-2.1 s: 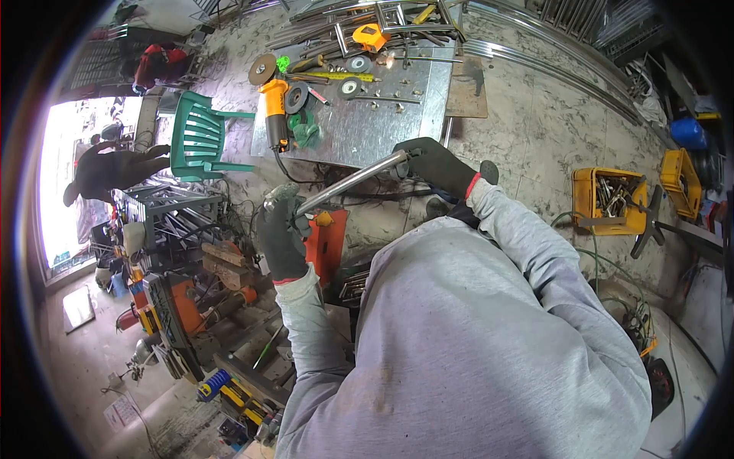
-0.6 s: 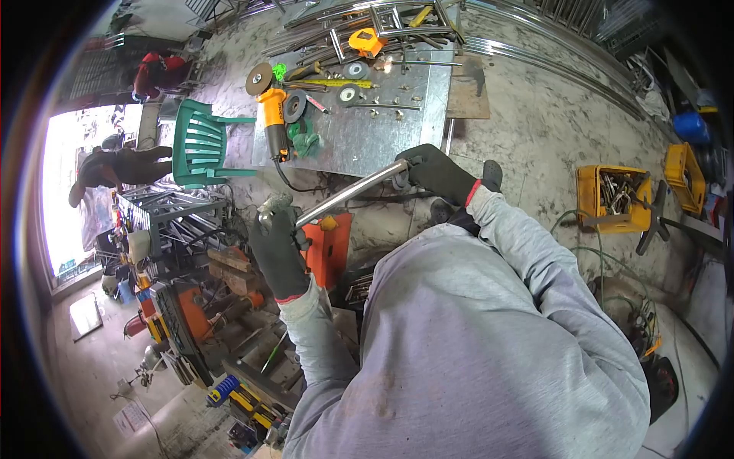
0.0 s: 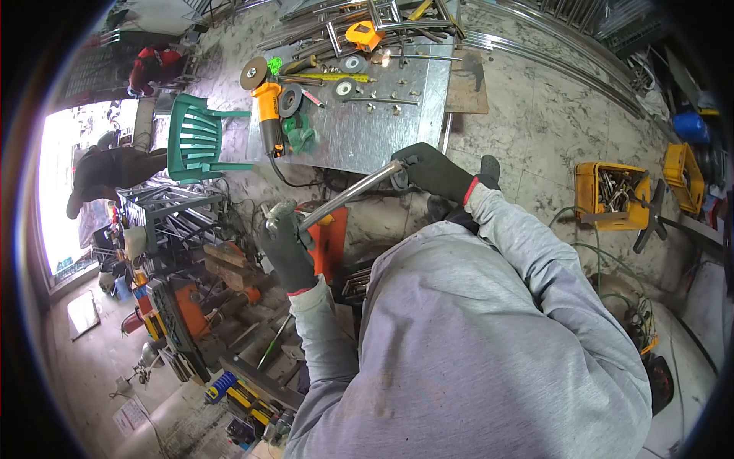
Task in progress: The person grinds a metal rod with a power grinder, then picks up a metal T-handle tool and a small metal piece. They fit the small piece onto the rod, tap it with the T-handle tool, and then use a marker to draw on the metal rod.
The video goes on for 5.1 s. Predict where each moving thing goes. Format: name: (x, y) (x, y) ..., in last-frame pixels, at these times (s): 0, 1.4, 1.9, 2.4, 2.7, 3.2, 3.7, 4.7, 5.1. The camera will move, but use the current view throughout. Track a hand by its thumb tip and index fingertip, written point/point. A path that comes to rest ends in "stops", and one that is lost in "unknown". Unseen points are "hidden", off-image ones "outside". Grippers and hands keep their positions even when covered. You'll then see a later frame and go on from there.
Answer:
steel T-handle tool: (342, 200) (354, 195) (324, 193) (326, 173) (318, 160) (333, 141) (312, 162) (340, 183) (320, 216)
thin bent metal rod: hidden (408, 161) (380, 149) (386, 153) (388, 163) (407, 169) (406, 174) (423, 187) (396, 159)
left hand: (287, 215)/(295, 206) (300, 210)/(306, 203) (277, 218)/(284, 212) (303, 206)/(299, 197) (339, 189)/(328, 175) (372, 175)/(362, 158) (371, 167)/(386, 139) (340, 171)/(331, 168) (327, 229)/(327, 215)
right hand: (403, 171)/(391, 170) (404, 172)/(392, 170) (396, 164)/(374, 151) (400, 169)/(378, 141) (403, 176)/(379, 144) (412, 190)/(385, 162) (403, 190)/(385, 170) (431, 142)/(392, 162) (404, 168)/(390, 160)

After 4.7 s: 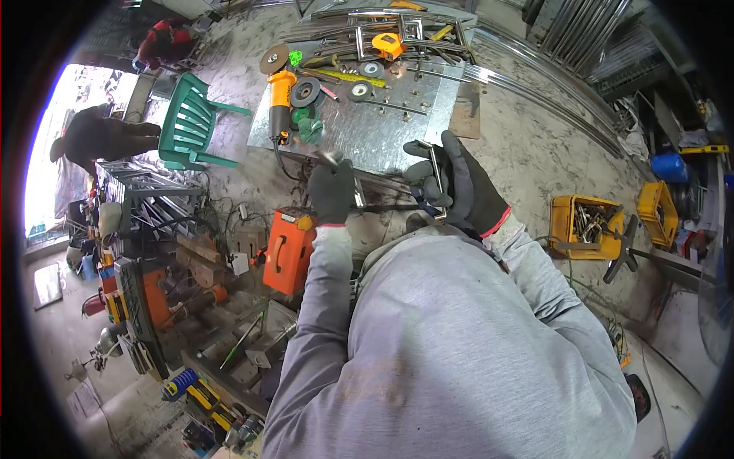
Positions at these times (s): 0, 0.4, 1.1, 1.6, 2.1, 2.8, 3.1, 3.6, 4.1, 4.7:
steel T-handle tool: (342, 178) (319, 205) (299, 212) (360, 159) (372, 147) (373, 146) (374, 146) (352, 135) (370, 180) (399, 175)
thin bent metal rod: (437, 178) (408, 156) (393, 137) (405, 132) hidden hidden hidden (400, 131) (422, 165) hidden
left hand: (346, 164)/(336, 162) (327, 217)/(327, 205) (313, 202)/(319, 196) (364, 170)/(357, 151) (372, 155)/(367, 141) (370, 156)/(364, 135) (372, 156)/(367, 140) (360, 149)/(351, 146) (373, 188)/(373, 186) (395, 188)/(394, 158)
right hand: (452, 137)/(409, 154) (415, 164)/(401, 157) (397, 146)/(385, 146) (393, 140)/(384, 139) (395, 136)/(381, 133) (391, 137)/(380, 134) (390, 135)/(382, 137) (394, 138)/(386, 138) (419, 168)/(409, 170) (418, 167)/(406, 165)

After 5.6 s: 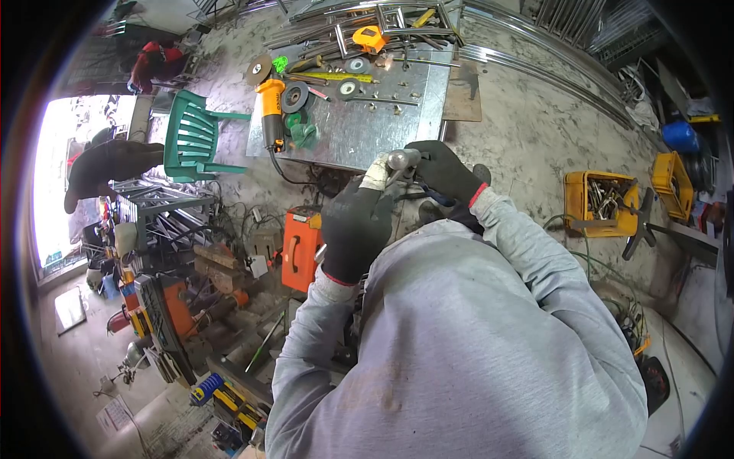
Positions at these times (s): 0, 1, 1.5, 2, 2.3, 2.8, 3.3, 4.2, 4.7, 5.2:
steel T-handle tool: (389, 180) (394, 184) (382, 181) (384, 190) (387, 182) (396, 184) (389, 184) (399, 184) (382, 181) (334, 200)
left hand: (389, 194)/(385, 184) (390, 192)/(387, 170) (383, 190)/(377, 165) (382, 201)/(374, 180) (389, 193)/(382, 174) (390, 193)/(384, 178) (390, 193)/(383, 172) (392, 196)/(386, 173) (386, 189)/(378, 171) (339, 206)/(339, 199)
right hand: (411, 165)/(399, 165) (403, 164)/(397, 163) (407, 163)/(399, 163) (409, 171)/(396, 166) (404, 167)/(396, 165) (403, 166)/(394, 166) (406, 169)/(396, 166) (404, 169)/(397, 165) (412, 164)/(396, 157) (412, 153)/(400, 140)

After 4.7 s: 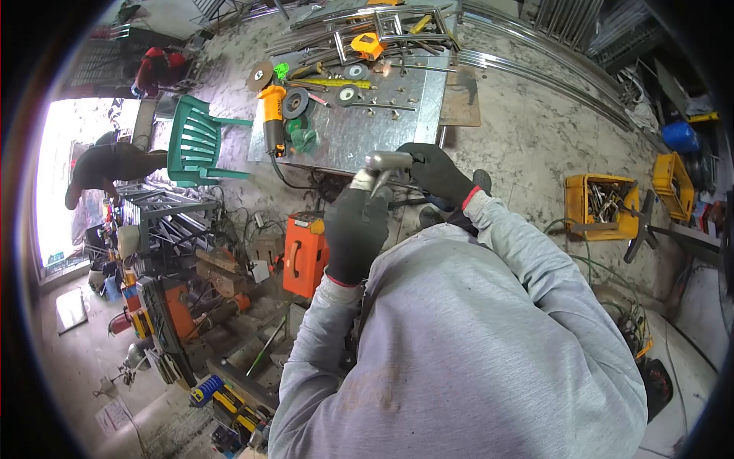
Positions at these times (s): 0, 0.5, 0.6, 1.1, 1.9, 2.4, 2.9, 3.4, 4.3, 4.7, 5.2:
steel T-handle tool: (378, 184) (332, 203) (334, 206) (348, 209) (351, 211) (375, 190) (378, 174) (361, 182) (362, 179) (392, 165) (377, 163)
left hand: (382, 191)/(374, 174) (337, 208)/(337, 202) (336, 214)/(339, 206) (352, 217)/(357, 213) (351, 220)/(358, 220) (377, 199)/(374, 195) (382, 182)/(379, 176) (366, 188)/(366, 189) (365, 187)/(365, 188) (386, 177)/(381, 165) (379, 174)/(374, 168)
right hand: (409, 168)/(393, 161) (409, 157)/(397, 145) (409, 158)/(397, 147) (413, 157)/(401, 148) (410, 162)/(396, 154) (415, 163)/(399, 159) (417, 165)/(404, 159) (420, 146)/(413, 128) (398, 166)/(390, 149) (407, 166)/(396, 152) (406, 166)/(391, 151)

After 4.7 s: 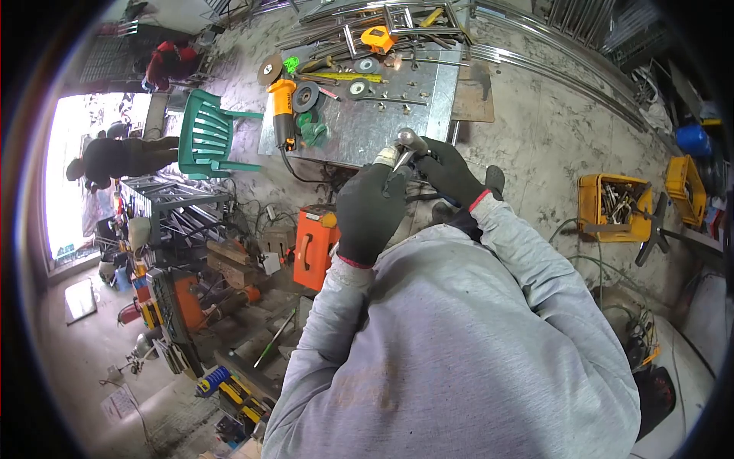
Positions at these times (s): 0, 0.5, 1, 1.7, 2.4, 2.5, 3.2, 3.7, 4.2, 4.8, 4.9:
steel T-handle tool: (401, 161) (386, 159) (394, 164) (379, 162) (391, 165) (390, 164) (391, 162) (389, 159) (369, 162) (355, 141) (361, 138)
thin bent metal rod: (421, 152) (420, 153) (424, 154) (420, 151) (425, 150) (424, 149) (425, 149) (423, 149) (419, 147) (428, 168) (432, 171)
left hand: (395, 173)/(390, 161) (387, 170)/(383, 164) (388, 176)/(383, 171) (379, 175)/(375, 179) (391, 175)/(384, 173) (391, 175)/(384, 174) (391, 176)/(383, 178) (389, 175)/(381, 176) (370, 171)/(366, 169) (362, 152)/(355, 143) (364, 148)/(359, 140)
right hand: (417, 162)/(407, 147) (417, 162)/(402, 146) (415, 161)/(399, 147) (414, 159)/(402, 147) (416, 158)/(400, 147) (415, 157)/(400, 145) (415, 157)/(401, 142) (415, 156)/(400, 142) (412, 151)/(399, 141) (410, 145)/(395, 141) (413, 145)/(399, 141)

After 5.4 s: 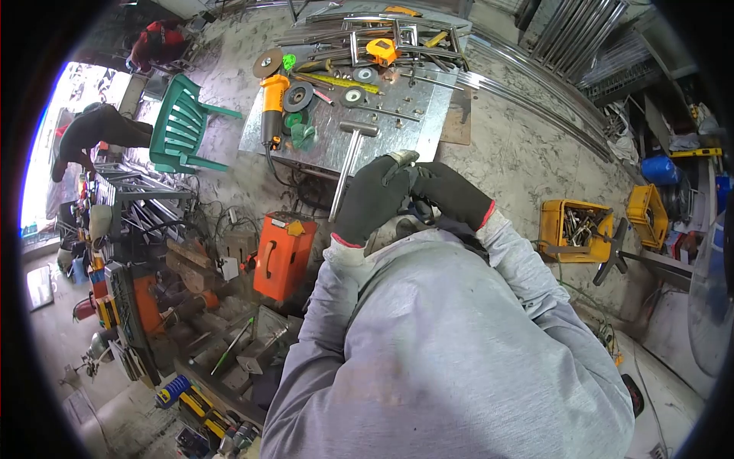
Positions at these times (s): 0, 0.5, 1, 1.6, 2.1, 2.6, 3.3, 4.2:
thin bent metal rod: (428, 197) (434, 211) (437, 193) (426, 166) (395, 147) stops
orange angle grinder: (272, 102) (272, 102) (272, 102) (272, 102) (272, 102) (272, 101) (344, 170) (517, 168)
left hand: (409, 172)/(411, 162) (378, 165)/(385, 150) (392, 158)/(376, 157) (400, 178)/(398, 173) (332, 145)/(313, 147) (285, 117)/(265, 121) (356, 222)/(360, 211) (462, 212)/(452, 196)
right hand: (409, 181)/(403, 182) (424, 195)/(390, 184) (443, 171)/(425, 153) (433, 162)/(425, 144) (486, 157)/(478, 148) (526, 185)/(519, 179) (459, 174)/(439, 180) (517, 170)/(506, 167)

